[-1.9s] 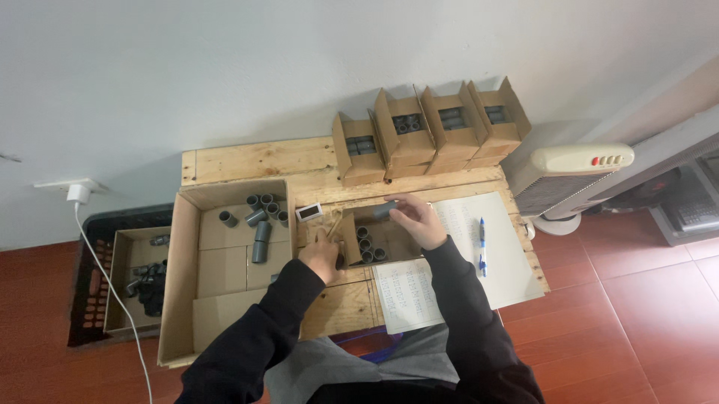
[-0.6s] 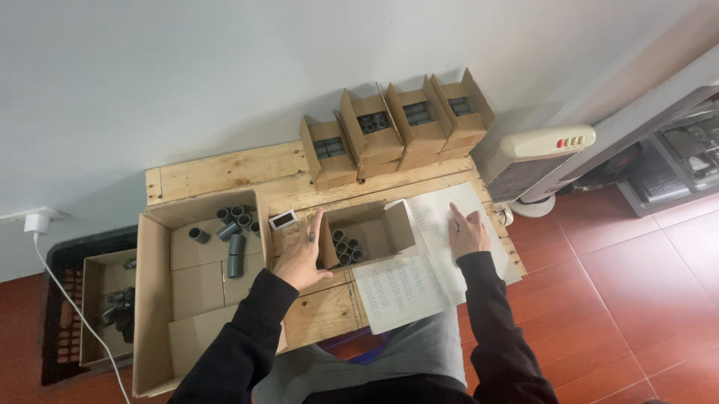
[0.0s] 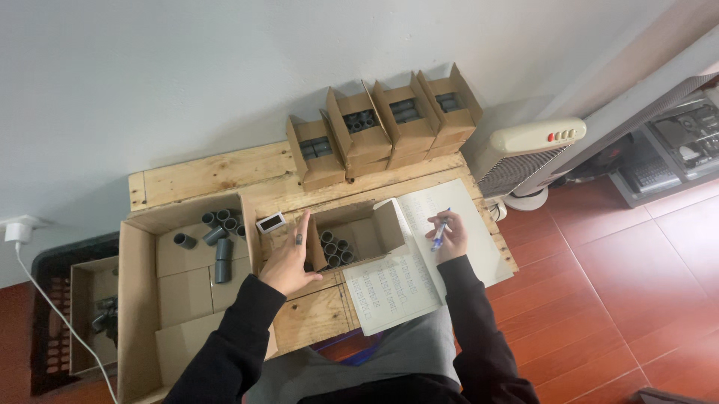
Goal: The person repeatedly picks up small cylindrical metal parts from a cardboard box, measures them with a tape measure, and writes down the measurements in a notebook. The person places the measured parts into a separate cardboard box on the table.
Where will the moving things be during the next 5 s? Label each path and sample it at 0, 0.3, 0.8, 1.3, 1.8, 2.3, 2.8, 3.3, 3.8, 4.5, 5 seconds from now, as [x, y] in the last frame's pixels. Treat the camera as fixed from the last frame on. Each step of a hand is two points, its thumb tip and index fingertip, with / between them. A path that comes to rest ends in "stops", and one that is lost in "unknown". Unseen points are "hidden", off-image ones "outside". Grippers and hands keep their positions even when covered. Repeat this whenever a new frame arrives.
black and yellow tape measure: hidden hidden hidden hidden hidden [290, 280] [290, 280] [290, 280] [304, 270] [291, 231] [305, 234]
gray cylindrical part: hidden hidden hidden hidden hidden [243, 301] [236, 279] [289, 232] [327, 181] stops
left hand: [321, 280]/[308, 208] [321, 279]/[307, 208] [321, 280]/[308, 208] [320, 283]/[308, 209] [315, 284]/[308, 213] [234, 292]/[234, 273] [230, 291]/[230, 273] [293, 242]/[283, 237] [309, 288]/[294, 263] [311, 242]/[297, 208] [319, 245]/[311, 207]
right hand: [434, 220]/[437, 214] [424, 226]/[426, 226] [423, 226]/[424, 227] [450, 225]/[440, 218] [459, 228]/[445, 212] [433, 211]/[427, 195] [380, 216]/[371, 203] [306, 234]/[301, 213] [328, 184]/[333, 172] [323, 194]/[329, 178] [325, 196]/[329, 178]

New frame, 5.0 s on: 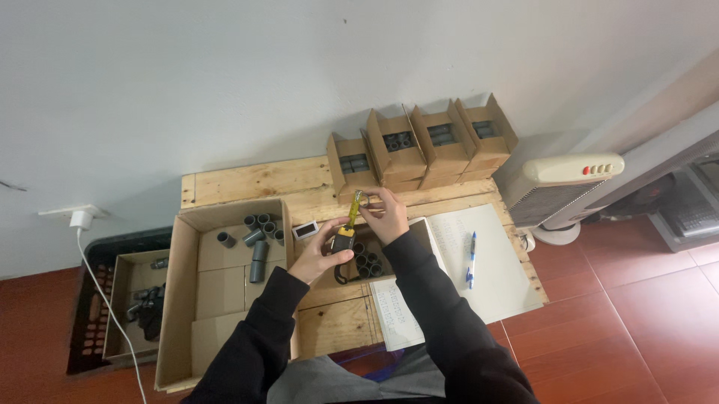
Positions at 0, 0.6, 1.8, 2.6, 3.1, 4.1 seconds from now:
left hand: [353, 254]/[347, 218] [359, 262]/[349, 221] [363, 265]/[350, 217] stops
right hand: [360, 210]/[365, 193] [363, 212]/[367, 195] [362, 200]/[364, 185] [363, 198]/[364, 184] [368, 193]/[364, 178] [372, 190]/[358, 183]

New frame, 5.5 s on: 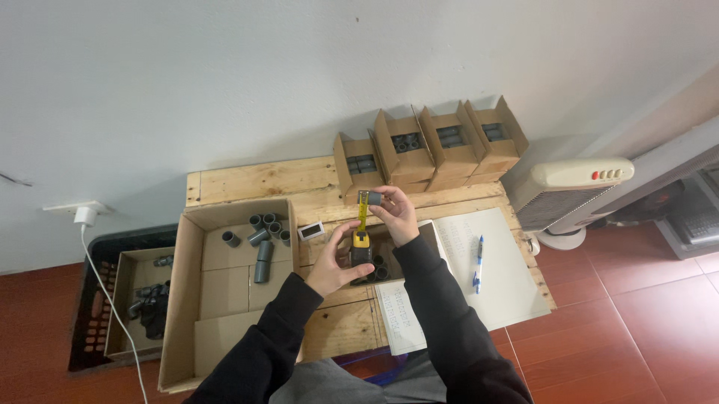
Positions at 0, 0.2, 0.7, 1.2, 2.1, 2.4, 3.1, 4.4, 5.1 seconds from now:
blue and white pen: [479, 264] [479, 264] [479, 264] [479, 264] [479, 264] [479, 264] [479, 264] [490, 255] [506, 268]
black and yellow tape measure: [361, 250] [361, 251] [362, 250] [362, 251] [332, 266] [338, 276] hidden hidden hidden
gray cylindrical part: [371, 198] [371, 199] [374, 199] [374, 199] [394, 213] [379, 234] [385, 246] [377, 251] [377, 251]
left hand: [376, 269]/[360, 221] [376, 269]/[361, 221] [376, 268]/[361, 220] [376, 268]/[362, 219] [340, 284]/[327, 264] [335, 287]/[323, 268] [359, 300]/[344, 225] [364, 296]/[350, 222] [364, 298]/[349, 222]
right hand: [368, 208]/[376, 189] [367, 209]/[376, 190] [368, 208]/[377, 190] [369, 208]/[378, 190] [402, 209]/[396, 201] [383, 238]/[383, 225] [386, 244]/[384, 245] [465, 255]/[467, 257] [479, 250]/[480, 243]

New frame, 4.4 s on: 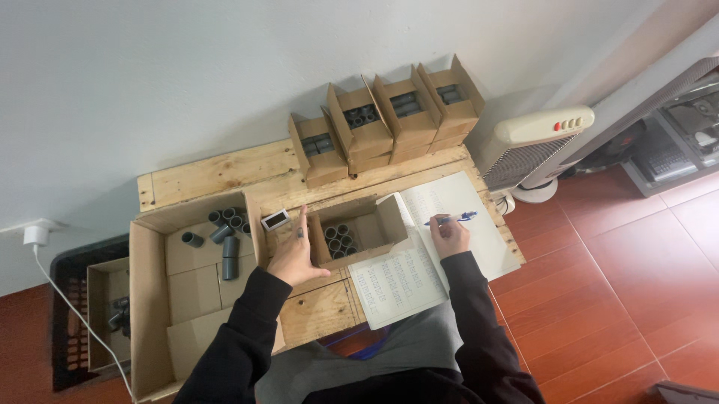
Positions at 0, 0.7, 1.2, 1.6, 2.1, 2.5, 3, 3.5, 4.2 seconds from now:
blue and white pen: [451, 219] [460, 231] [440, 234] stops
black and yellow tape measure: hidden hidden hidden [289, 267] [289, 267] [289, 267] [304, 264] [304, 249] [313, 230]
gray cylindrical part: [230, 268] [230, 268] [230, 268] [228, 266] [225, 263] [260, 241] [336, 180] stops
left hand: [330, 277]/[306, 204] [330, 279]/[305, 204] [328, 280]/[301, 205] [258, 244]/[251, 215] [227, 269]/[218, 274] [269, 249]/[254, 249] [292, 259]/[289, 247] [308, 266]/[292, 242] [324, 238]/[320, 209]
right hand: [434, 221]/[436, 223] [445, 215]/[445, 207] [463, 221]/[448, 211] [456, 213]/[439, 205] [398, 202]/[384, 195] [348, 233]/[338, 223] [325, 191]/[328, 173] stops

